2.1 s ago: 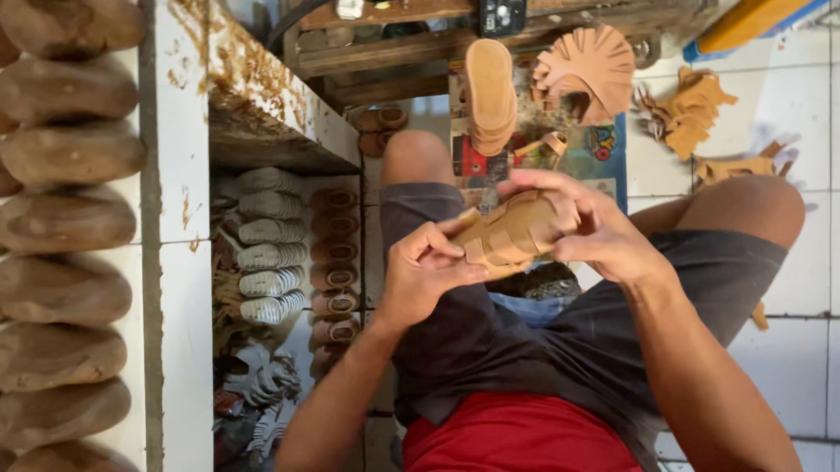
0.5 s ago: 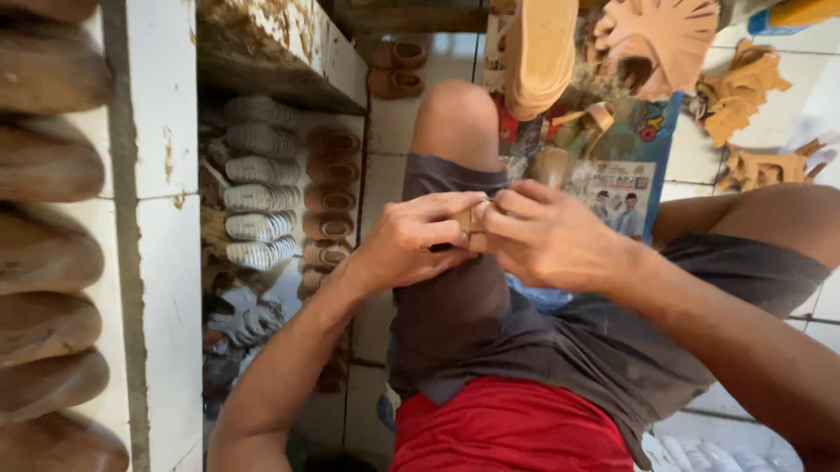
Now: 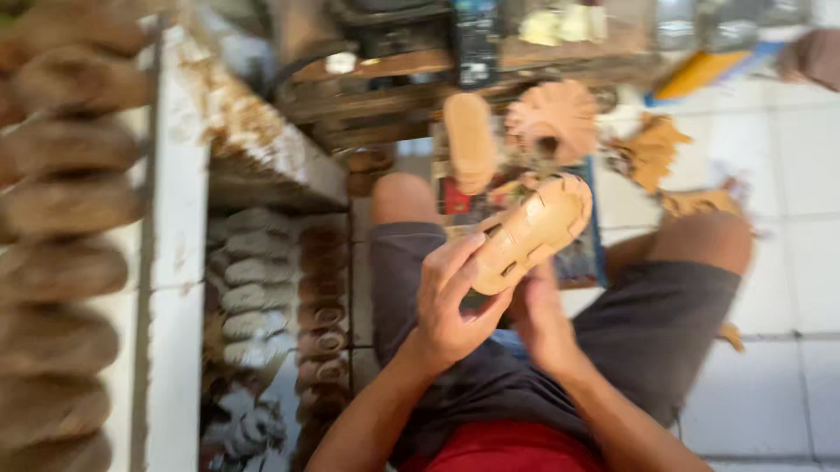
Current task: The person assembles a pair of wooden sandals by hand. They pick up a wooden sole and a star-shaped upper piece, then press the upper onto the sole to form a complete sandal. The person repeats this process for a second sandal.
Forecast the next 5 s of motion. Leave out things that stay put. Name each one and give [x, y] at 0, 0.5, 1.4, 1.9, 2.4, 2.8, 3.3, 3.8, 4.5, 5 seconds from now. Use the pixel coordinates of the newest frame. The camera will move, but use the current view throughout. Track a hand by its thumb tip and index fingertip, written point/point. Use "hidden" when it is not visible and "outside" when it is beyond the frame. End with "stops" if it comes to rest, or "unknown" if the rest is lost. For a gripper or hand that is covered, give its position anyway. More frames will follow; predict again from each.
tan sandal on a wooden last: [532, 233] [548, 226] [557, 275] [570, 299] [597, 328] [606, 323] [602, 307] [685, 288] [601, 280] [466, 296]
left hand: [513, 280]/[484, 257] [502, 246]/[514, 200] [525, 228]/[570, 226] [533, 260]/[591, 264] [557, 290]/[596, 286] [565, 289]/[603, 286] [603, 297]/[555, 246] [673, 376]/[638, 252] [593, 296]/[589, 231] [459, 302]/[455, 258]
right hand: [545, 282]/[525, 233] [550, 272]/[533, 226] [640, 344]/[668, 271] [597, 357]/[618, 318] [599, 376]/[638, 307] [604, 367]/[640, 307] [610, 388]/[685, 297] [673, 391]/[657, 279] [641, 292]/[604, 232] [496, 273]/[470, 235]

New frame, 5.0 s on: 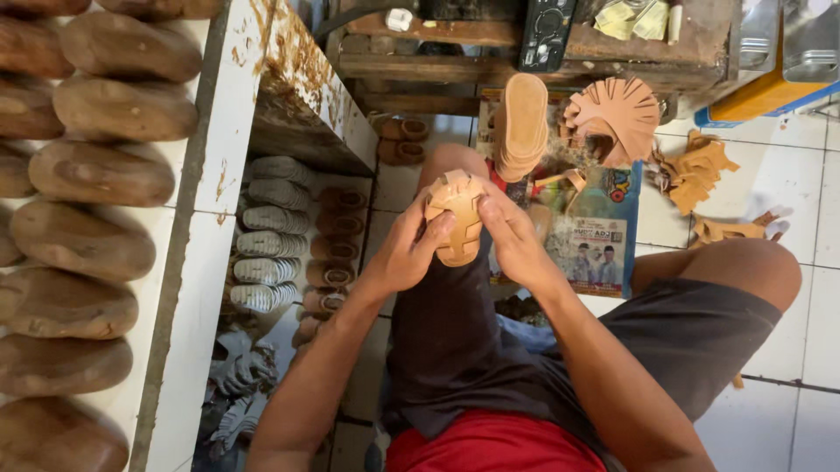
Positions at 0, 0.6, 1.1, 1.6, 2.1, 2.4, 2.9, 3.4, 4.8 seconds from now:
tan sandal on a wooden last: [455, 218] [444, 229] [450, 224] [460, 223] [486, 233] [498, 240] [545, 252] [545, 248] [535, 276]
left hand: [449, 219]/[453, 186] [444, 215]/[445, 203] [459, 227]/[448, 204] [412, 174]/[469, 157] [437, 184]/[498, 173] [456, 190]/[509, 192] [517, 241]/[571, 237] [531, 252]/[550, 216] [481, 196]/[551, 226]
right hand: [483, 201]/[468, 171] [465, 226]/[460, 187] [468, 227]/[455, 202] [494, 287]/[506, 248] [515, 294]/[499, 293] [512, 301]/[501, 299] [614, 244]/[618, 226] [562, 290]/[572, 265] [544, 307]/[576, 288]

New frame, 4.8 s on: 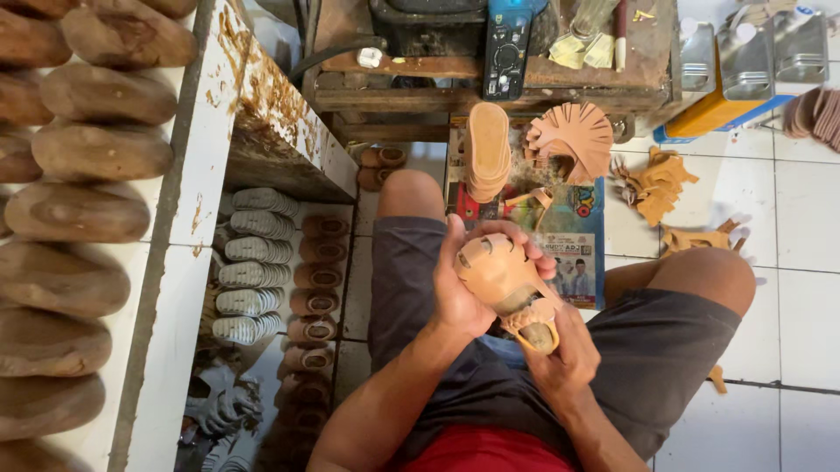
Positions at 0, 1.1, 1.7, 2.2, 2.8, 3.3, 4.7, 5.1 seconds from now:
tan sandal on a wooden last: [507, 288] [515, 404] [534, 459] [524, 451] [478, 308] [383, 271] [362, 223] [377, 199]
left hand: [449, 214]/[516, 239] [489, 316]/[518, 340] outside/[532, 436] [509, 459]/[518, 409] [463, 368]/[431, 275] [372, 314]/[346, 247] [360, 205]/[361, 212] [377, 171]/[370, 180]
right hand: [520, 319]/[548, 298] [527, 396]/[534, 360] outside/[564, 448] outside/[537, 422] [500, 283]/[496, 267] [431, 337]/[442, 281] [651, 259]/[669, 236] [499, 247]/[506, 236]

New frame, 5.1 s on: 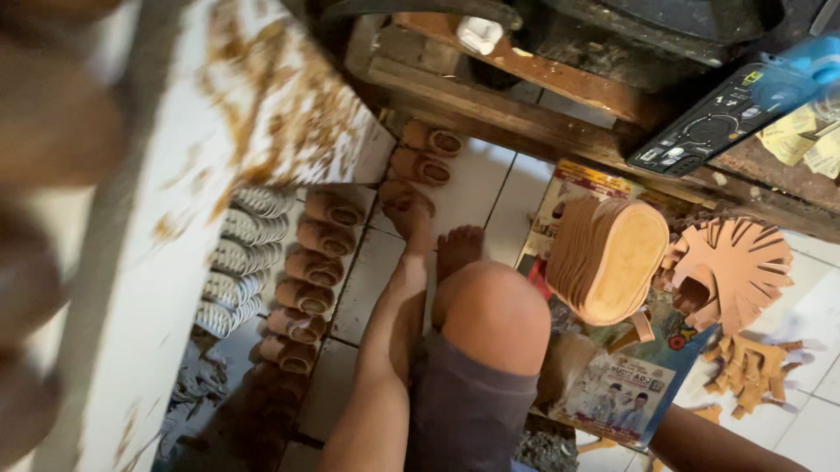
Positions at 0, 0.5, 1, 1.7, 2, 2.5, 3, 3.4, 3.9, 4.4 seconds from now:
tan sandal on a wooden last: [404, 201] [422, 184] stops
wooden shoe last: [562, 370] [562, 370] [563, 366] outside outside outside outside outside outside [570, 462]
flat tan oval insole: [626, 261] [626, 261] [626, 261] [634, 292] [548, 399] outside outside outside [605, 436] [573, 398]
left hand: [417, 179]/[403, 184] [405, 158]/[385, 155] [646, 273]/[647, 198] [663, 315]/[656, 254] [561, 433]/[600, 394] outside outside outside outside/[581, 416] outside/[559, 388]
right hand: [544, 345]/[555, 326] [664, 359]/[669, 338] [563, 391]/[589, 350] outside outside outside outside outside outside [710, 300]/[761, 280]

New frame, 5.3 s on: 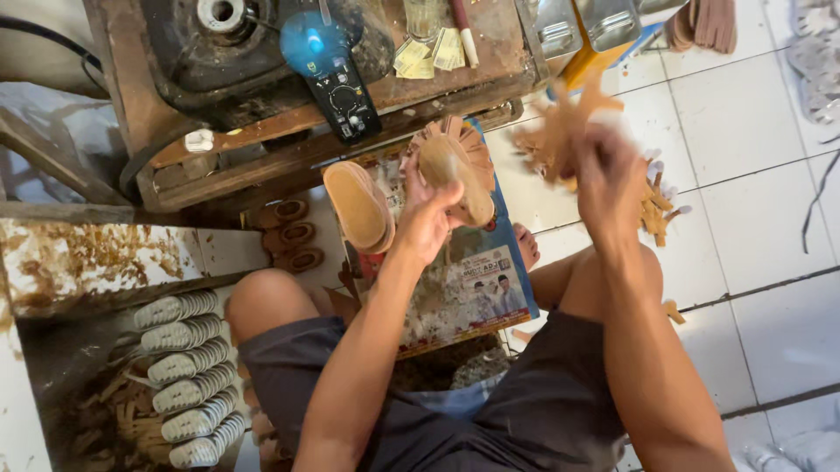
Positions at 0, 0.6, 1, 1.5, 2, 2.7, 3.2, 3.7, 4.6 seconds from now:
wooden shoe last: [455, 178] [497, 390] [478, 394] outside outside outside outside outside outside
flat tan oval insole: [441, 331] [480, 329] hidden hidden hidden hidden hidden hidden hidden
star-shaped tan leather upper: [572, 125] [571, 333] [549, 343] [466, 418] [472, 457] outside outside outside outside
left hand: [463, 184]/[429, 140] outside/[475, 337] outside/[440, 335] outside/[476, 407] outside/[475, 449] outside outside outside outside
right hand: [579, 135]/[567, 144] [509, 400]/[547, 385] [506, 424]/[530, 402] [506, 471]/[499, 457] outside/[486, 424] outside outside stops

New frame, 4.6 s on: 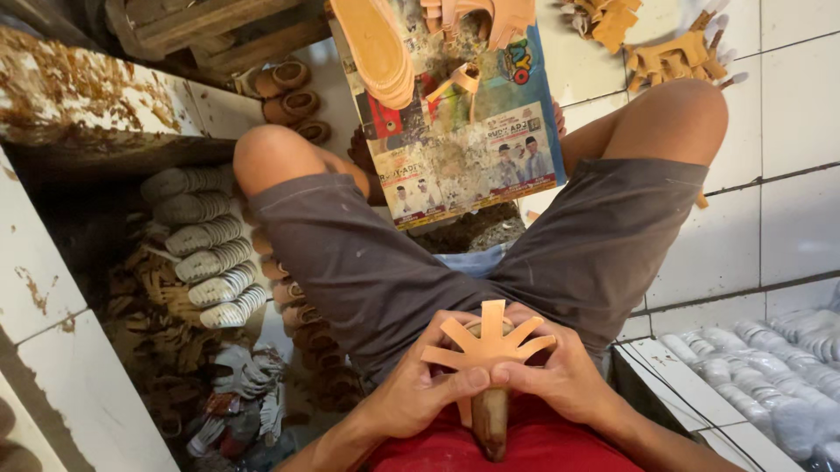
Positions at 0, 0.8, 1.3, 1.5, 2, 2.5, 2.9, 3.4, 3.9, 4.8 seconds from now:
wooden shoe last: [490, 400] [492, 400] [493, 404] [493, 407] [493, 404] [495, 408] [492, 406] [475, 421] [501, 411] [497, 410]
star-shaped tan leather upper: [490, 354] [488, 356] [492, 359] [490, 360] [491, 362] [490, 363] [487, 361] [456, 384] [496, 364] [493, 364]
left hand: [481, 376]/[480, 330] [484, 382]/[482, 333] [488, 382]/[485, 333] [489, 383]/[484, 332] [486, 382]/[487, 336] [489, 388]/[484, 337] [485, 385]/[482, 336] [455, 403]/[444, 349] [496, 387]/[489, 334] [492, 390]/[489, 341]
right hand: [497, 374]/[491, 338] [499, 375]/[491, 339] [502, 375]/[492, 338] [501, 378]/[495, 341] [503, 378]/[489, 338] [501, 378]/[491, 338] [501, 381]/[485, 326] [498, 387]/[490, 373] [516, 381]/[500, 343] [514, 380]/[491, 337]

